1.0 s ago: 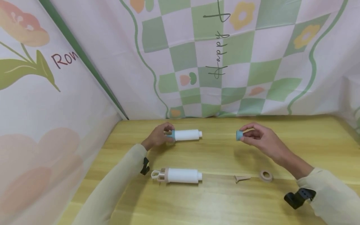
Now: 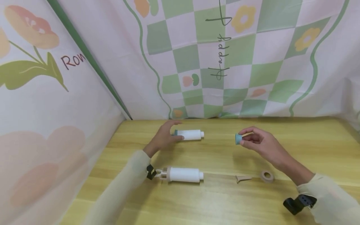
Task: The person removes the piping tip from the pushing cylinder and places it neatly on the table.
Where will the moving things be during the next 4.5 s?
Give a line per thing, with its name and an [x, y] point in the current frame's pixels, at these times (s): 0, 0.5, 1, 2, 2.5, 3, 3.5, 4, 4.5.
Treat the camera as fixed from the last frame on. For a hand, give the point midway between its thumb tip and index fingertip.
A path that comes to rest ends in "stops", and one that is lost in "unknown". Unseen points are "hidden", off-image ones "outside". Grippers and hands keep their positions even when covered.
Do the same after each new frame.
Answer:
blue screw ring: [238, 139] [235, 141] [234, 143] [230, 146] [229, 147] [227, 146] [224, 146] stops
left hand: [191, 130] [203, 131] [214, 136] [233, 145] [234, 147] [233, 147] [229, 147] stops
right hand: [247, 138] [243, 140] [243, 141] [240, 144] [238, 146] [238, 145] [241, 147] stops

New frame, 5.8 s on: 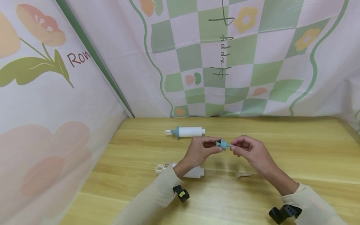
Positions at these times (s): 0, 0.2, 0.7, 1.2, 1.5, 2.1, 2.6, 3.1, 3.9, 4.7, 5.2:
blue screw ring: [224, 144] [223, 144] [224, 144] [224, 145] [224, 145] [226, 147] [227, 147] [229, 147] [245, 142] [257, 140] [261, 134]
blue piping tip: [227, 145] [227, 145] [219, 144] [219, 145] [219, 145] [221, 146] [221, 147] [222, 147] [224, 146] [230, 140] [239, 133]
left hand: [229, 144] [229, 144] [230, 144] [230, 145] [230, 145] [231, 147] [229, 146] [227, 148] [227, 146] [234, 141] [242, 134]
right hand: [238, 146] [240, 144] [237, 142] [234, 144] [234, 144] [235, 146] [237, 146] [238, 146] [253, 140] [266, 138] [267, 133]

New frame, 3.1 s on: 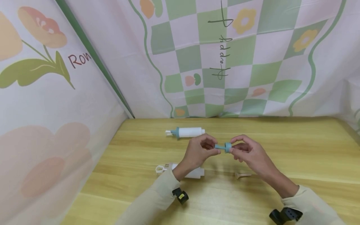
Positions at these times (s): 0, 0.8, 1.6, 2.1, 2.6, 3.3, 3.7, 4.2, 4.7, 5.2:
blue screw ring: [228, 148] [245, 142] [256, 140] [260, 134] [260, 131] [257, 134] [254, 134] [253, 136] stops
blue piping tip: [222, 148] [223, 146] [229, 140] [238, 133] [235, 124] [235, 128] [237, 133] [238, 136] stops
left hand: [227, 148] [226, 146] [233, 141] [241, 134] [238, 126] [237, 129] [239, 133] [240, 135] [241, 136] [242, 130]
right hand: [237, 146] [252, 140] [265, 138] [266, 133] [265, 131] [261, 132] [259, 133] [258, 135] [259, 135] [261, 130]

